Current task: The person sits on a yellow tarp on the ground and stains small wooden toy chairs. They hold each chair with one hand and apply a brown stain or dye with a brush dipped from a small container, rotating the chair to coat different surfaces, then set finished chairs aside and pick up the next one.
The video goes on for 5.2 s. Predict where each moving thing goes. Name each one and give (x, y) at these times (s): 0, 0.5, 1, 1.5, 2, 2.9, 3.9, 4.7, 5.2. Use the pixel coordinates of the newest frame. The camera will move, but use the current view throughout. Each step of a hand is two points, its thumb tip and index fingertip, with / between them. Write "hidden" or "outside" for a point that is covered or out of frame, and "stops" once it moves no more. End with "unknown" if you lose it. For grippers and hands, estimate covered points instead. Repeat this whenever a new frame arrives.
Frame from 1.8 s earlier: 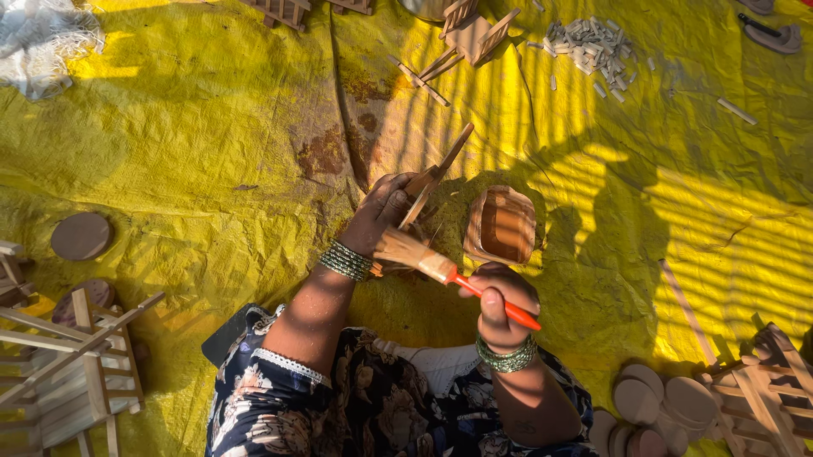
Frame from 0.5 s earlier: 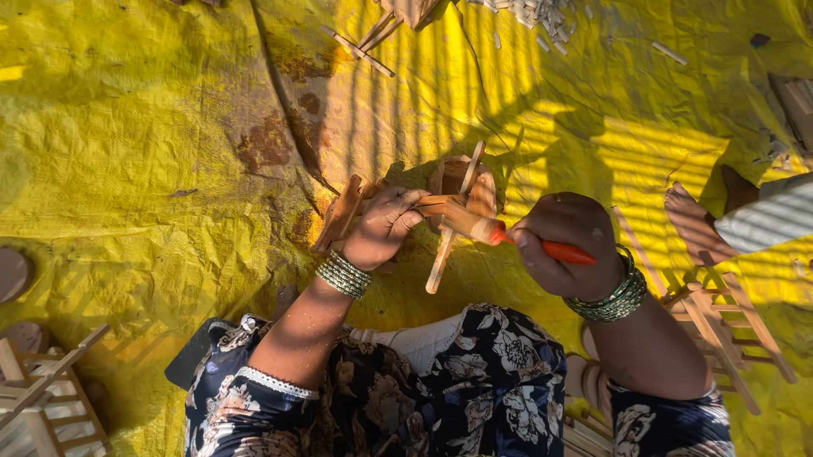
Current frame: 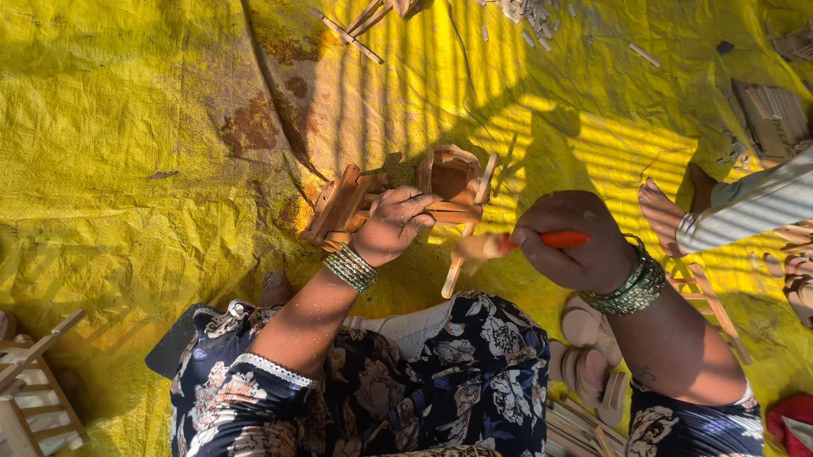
stained wooden toy chair with long T-shaped handle: (360, 209) (357, 209) (357, 210) (354, 212) (354, 211) (352, 205) (368, 197) (389, 202) (342, 202)
paintbrush with orange handle: (507, 244) (504, 255) (510, 259) (520, 257) (498, 301) (500, 298) (490, 194) (510, 219) (504, 222)
left hand: (433, 221)/(432, 198) (435, 223)/(436, 199) (434, 220)/(435, 197) (430, 222)/(431, 197) (428, 219)/(429, 197) (424, 213)/(425, 191) (360, 177)/(363, 154) (389, 215)/(401, 199) (378, 248)/(410, 238)
right hand: (520, 235)/(522, 238) (517, 249)/(522, 249) (526, 253)/(528, 255) (544, 251)/(542, 258) (519, 303)/(525, 308) (524, 307)/(523, 309) (519, 223)/(507, 206) (532, 232)/(528, 224) (510, 223)/(512, 222)

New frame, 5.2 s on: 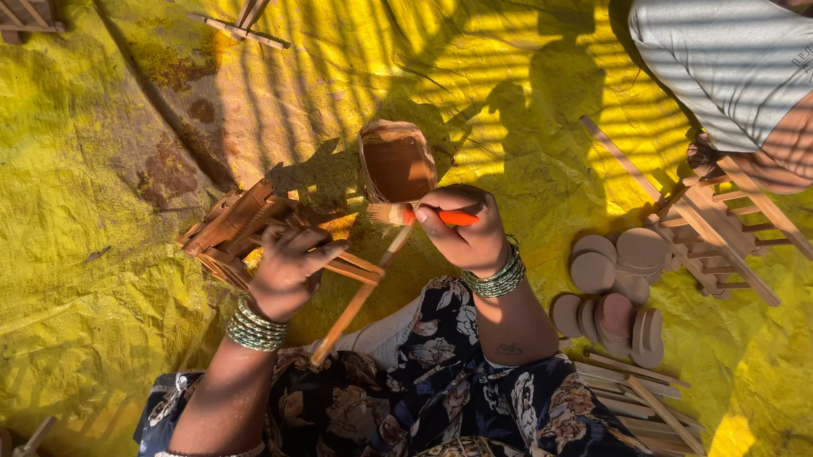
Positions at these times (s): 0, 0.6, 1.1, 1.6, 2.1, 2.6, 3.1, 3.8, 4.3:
stained wooden toy chair with long T-shaped handle: (254, 235) (249, 234) (202, 220) (224, 232) (205, 225) (209, 227) (207, 227) (203, 226) (197, 230)
paintbrush with orange handle: (414, 215) (443, 206) (429, 190) (399, 204) (428, 167) (424, 194) (405, 201) (431, 161) (430, 162)
left hand: (317, 265)/(343, 248) (309, 264)/(329, 243) (291, 246)/(302, 238) (325, 245)/(327, 242) (293, 229)/(317, 210) (298, 229)/(320, 211) (296, 233)/(315, 213) (290, 230)/(302, 215) (292, 241)/(301, 217)
right hand: (421, 213)/(425, 211) (448, 191)/(451, 195) (441, 180)/(439, 182) (400, 192)/(402, 200) (452, 172)/(444, 171) (446, 185)/(440, 188) (432, 192)/(427, 195) (455, 157)/(450, 160) (461, 158)/(452, 158)

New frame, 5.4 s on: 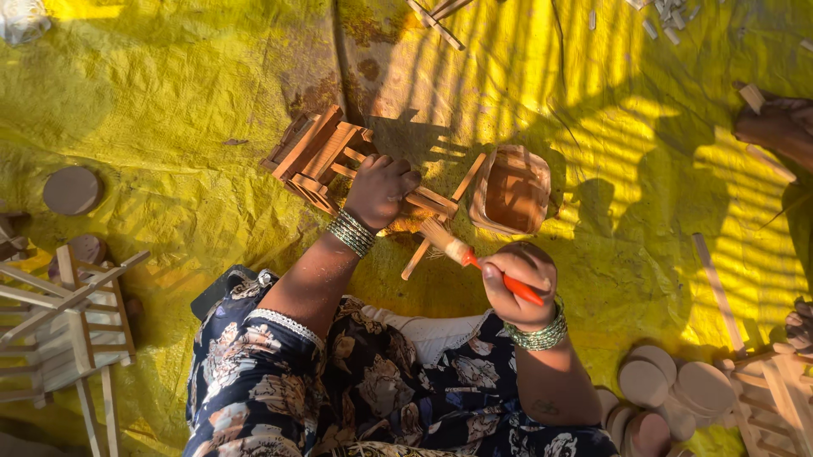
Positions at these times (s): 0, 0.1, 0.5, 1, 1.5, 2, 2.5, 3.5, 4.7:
stained wooden toy chair with long T-shaped handle: (333, 161) (330, 158) (324, 156) (332, 161) (358, 119) (371, 154) (356, 156) (365, 126) (345, 124)
paintbrush with orange handle: (471, 259) (461, 274) (461, 314) (466, 293) (476, 254) (342, 290) (511, 214) (516, 213) (509, 205)
left hand: (409, 196)/(416, 182) (413, 199)/(414, 180) (401, 183)/(413, 172) (407, 185)/(419, 174) (337, 114)/(331, 101) (358, 127)/(348, 101) (234, 109)/(283, 102) (335, 182)/(342, 173) (352, 204)/(345, 185)
right hand: (486, 265)/(487, 265) (473, 274)/(472, 276) (474, 322)/(473, 316) (472, 309)/(472, 304) (484, 290)/(485, 263) (355, 316)/(344, 296) (505, 217)/(508, 210) (516, 212)/(516, 209) (536, 218)/(523, 211)

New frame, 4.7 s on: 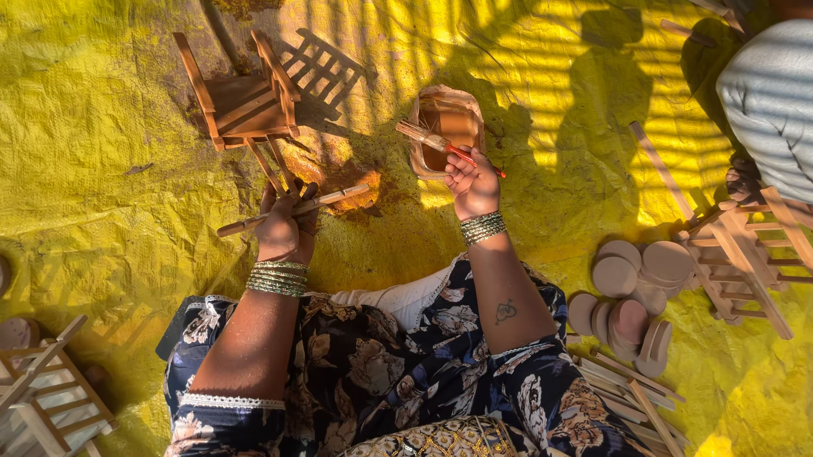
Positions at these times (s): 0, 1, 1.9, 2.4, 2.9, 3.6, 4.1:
paintbrush with orange handle: (448, 147) (416, 174) (388, 196) (388, 198) (388, 205) (400, 197) (377, 216)
left hand: (288, 195)/(275, 177) (309, 203)/(275, 173) (310, 201)/(303, 184) (299, 199)/(290, 184) (290, 196)/(280, 181) (293, 194)/(282, 180) (307, 199)/(298, 185)
right hand: (478, 152)/(464, 149) (444, 169)/(430, 173) (409, 183)/(400, 193) (401, 185)/(397, 195) (400, 199)/(395, 205) (406, 197)/(407, 202) (386, 209)/(389, 211)

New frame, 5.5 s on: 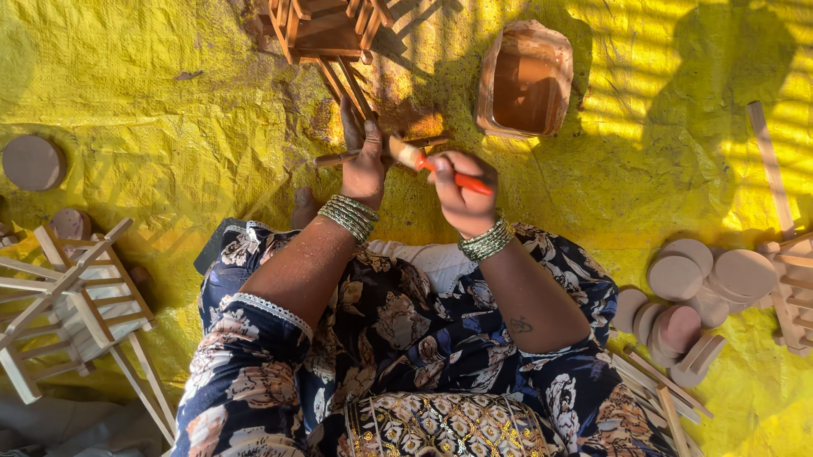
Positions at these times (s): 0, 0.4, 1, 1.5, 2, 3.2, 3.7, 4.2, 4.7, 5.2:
stained wooden toy chair with long T-shaped handle: (330, 38) (334, 40) (325, 38) (324, 41) (338, 41) (345, 47) (347, 45) (346, 46) (336, 38) (337, 36)
paintbrush with orange handle: (428, 164) (448, 156) (474, 134) (422, 169) (429, 179) (439, 175) (430, 191) (431, 180) (479, 145) (483, 136)
left hand: (373, 128)/(349, 100) (374, 129)/(361, 106) (330, 151)/(355, 143) (325, 165)/(351, 160) (349, 170)/(386, 157) (378, 169)/(405, 181) (383, 166)/(409, 182) (378, 168)/(405, 183) (362, 165)/(387, 171) (357, 166)/(382, 177)
right hand: (444, 158)/(436, 162) (462, 149)/(454, 155) (489, 129)/(483, 135) (433, 171)/(432, 172) (439, 170)/(439, 174) (448, 168)/(447, 176) (441, 186)/(445, 190) (440, 183)/(437, 185) (488, 148)/(484, 153) (501, 132)/(490, 136)

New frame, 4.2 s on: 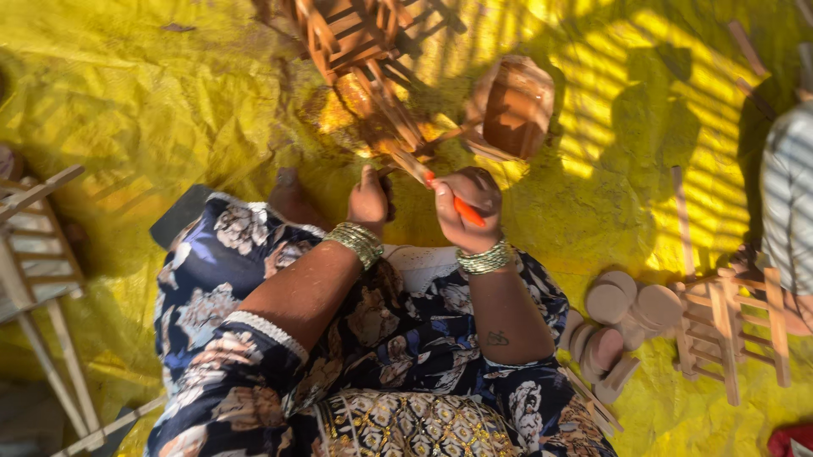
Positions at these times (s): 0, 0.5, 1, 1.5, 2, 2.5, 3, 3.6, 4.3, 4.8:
stained wooden toy chair with long T-shaped handle: (356, 41) (351, 30) (352, 28) (353, 33) (351, 31) (354, 30) (354, 30) (356, 37) (359, 49) (362, 67)
paintbrush with orange handle: (431, 180) (474, 157) (478, 150) (468, 152) (500, 143) (494, 142) (500, 139) (523, 140) (503, 160) (490, 158)
left hand: (364, 165)/(389, 184) (352, 159)/(375, 169) (348, 158)/(369, 173) (351, 159)/(373, 170) (352, 159)/(376, 171) (351, 159)/(372, 179) (348, 156)/(369, 173) (352, 152)/(377, 161) (365, 155)/(389, 165) (404, 187)/(409, 205)
right hand: (438, 184)/(435, 186) (483, 161)/(478, 165) (495, 150)/(484, 152) (484, 151)/(475, 151) (516, 142)/(508, 141) (508, 138)/(501, 135) (513, 139)/(506, 136) (547, 145)/(534, 140) (534, 163)/(524, 161) (501, 165)/(499, 161)

